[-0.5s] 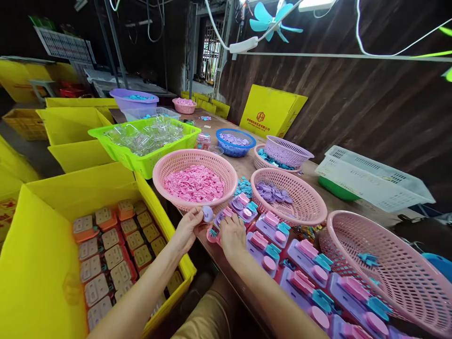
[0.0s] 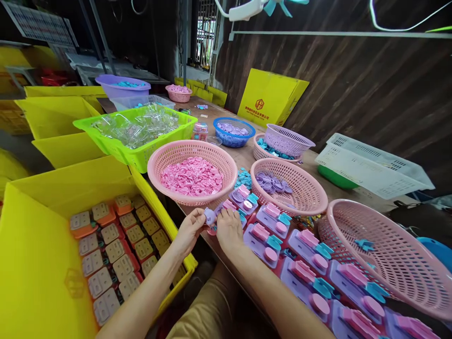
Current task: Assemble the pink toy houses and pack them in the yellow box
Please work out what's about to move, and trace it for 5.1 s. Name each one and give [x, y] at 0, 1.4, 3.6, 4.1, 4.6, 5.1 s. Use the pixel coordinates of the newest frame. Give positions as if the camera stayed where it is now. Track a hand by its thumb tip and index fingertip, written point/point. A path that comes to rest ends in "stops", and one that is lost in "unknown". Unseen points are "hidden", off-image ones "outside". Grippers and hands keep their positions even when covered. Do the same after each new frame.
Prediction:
bunch of purple toy discs: hidden hidden [278, 176] [277, 194] [271, 215] [296, 246]
left hand: [207, 216]/[205, 217] [262, 203]/[272, 199] [278, 175]/[283, 169] [273, 197]/[282, 186] [268, 219]/[275, 205] [295, 234]/[306, 237]
right hand: [219, 219]/[217, 220] [295, 204]/[286, 201] [275, 222]/[271, 227] [265, 221]/[261, 226] unknown

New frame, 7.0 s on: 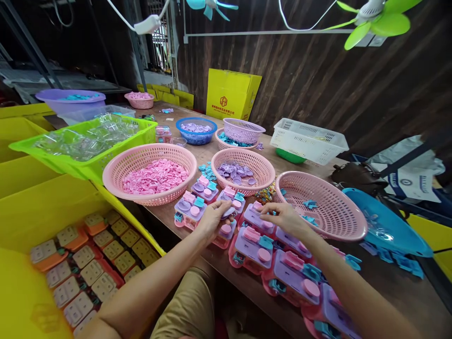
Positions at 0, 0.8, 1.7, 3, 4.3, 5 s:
bunch of purple toy discs: [228, 212] [227, 232] [235, 238] [229, 245] hidden hidden
left hand: [235, 201]/[232, 209] [233, 219]/[233, 227] [244, 231]/[243, 235] [230, 232]/[233, 231] [259, 249]/[259, 239] [251, 176]/[249, 173]
right hand: [258, 217]/[261, 219] [256, 220]/[252, 220] [241, 241]/[243, 249] [248, 250]/[241, 248] [288, 278]/[277, 275] [275, 192]/[270, 190]

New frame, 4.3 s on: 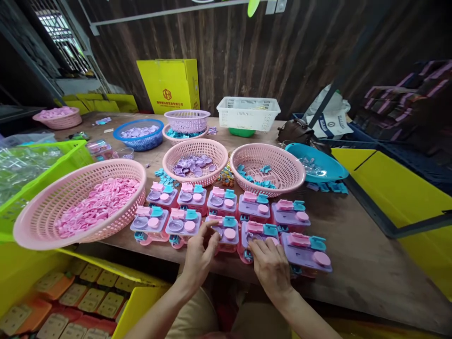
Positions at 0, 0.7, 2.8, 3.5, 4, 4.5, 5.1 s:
purple toy disc: hidden hidden [240, 173] [263, 203] [266, 211] [295, 245] [298, 258]
left hand: [218, 234]/[219, 224] [207, 164]/[206, 162] [242, 179]/[241, 178] [270, 206]/[260, 205] [272, 212]/[262, 212] [304, 236]/[292, 238] [293, 277]/[304, 271]
right hand: [254, 245]/[247, 246] [227, 172]/[223, 172] [254, 196]/[236, 194] [290, 220]/[287, 228] [290, 219]/[290, 230] [300, 251]/[295, 240] [314, 263]/[302, 263]

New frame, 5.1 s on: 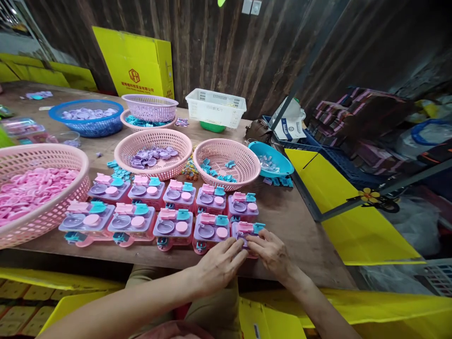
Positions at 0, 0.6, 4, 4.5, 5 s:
green plastic basket of clear covers: [4, 137] [4, 137] hidden [181, 138] [173, 127]
left hand: [236, 260]/[246, 253] [245, 260]/[246, 250] unknown
right hand: [253, 245]/[245, 246] [255, 246]/[242, 248] [204, 129]/[215, 114] [254, 133]/[243, 140] [210, 113]/[207, 93]

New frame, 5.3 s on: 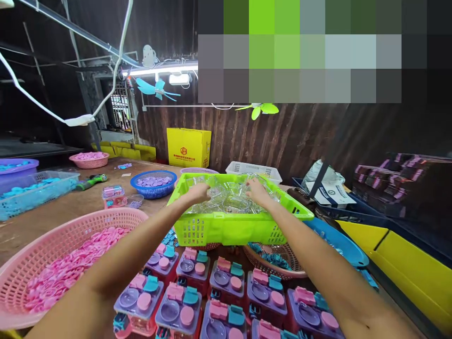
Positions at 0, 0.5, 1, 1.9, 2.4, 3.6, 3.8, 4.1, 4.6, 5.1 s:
clear plastic cover: hidden [222, 181] [241, 236] [266, 290] stops
clear plastic cover: hidden hidden [280, 178] [317, 307] [311, 304] [310, 300] stops
clear plastic cover: hidden hidden hidden hidden hidden hidden [215, 194] [215, 268] [203, 287] [155, 258]
clear plastic cover: hidden hidden hidden hidden hidden hidden [246, 176] [231, 233] [225, 286] [221, 273]
left hand: [208, 200]/[211, 194] [217, 181]/[213, 182] [228, 216]/[233, 234] [271, 274]/[264, 275] [265, 299]/[274, 271] [219, 176]/[220, 179] [204, 176]/[205, 188] [211, 228]/[221, 252] [205, 253]/[207, 273] [150, 251]/[159, 255]
right hand: [246, 194]/[244, 186] [248, 199]/[245, 185] [273, 186]/[285, 165] [311, 289]/[300, 278] [317, 319]/[299, 279] [233, 204]/[237, 206] [245, 181]/[243, 187] [241, 246]/[239, 248] [233, 296]/[219, 251] [225, 284]/[219, 248]

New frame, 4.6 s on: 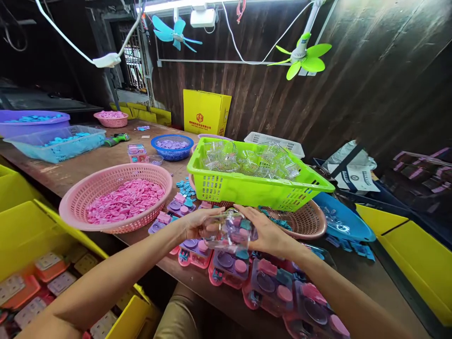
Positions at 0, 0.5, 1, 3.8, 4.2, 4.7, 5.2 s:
clear plastic cover: [218, 231] [178, 204] [197, 208] [208, 213] stops
clear plastic cover: hidden hidden hidden hidden [136, 250] [184, 232] [199, 241]
left hand: [223, 205]/[222, 220] [176, 196]/[182, 202] [187, 217]/[195, 192] unknown
right hand: [243, 239]/[235, 206] [234, 233]/[232, 207] [191, 218]/[192, 193] [161, 234]/[162, 205] [160, 230]/[160, 208] [191, 245]/[184, 216] [200, 252]/[201, 226]

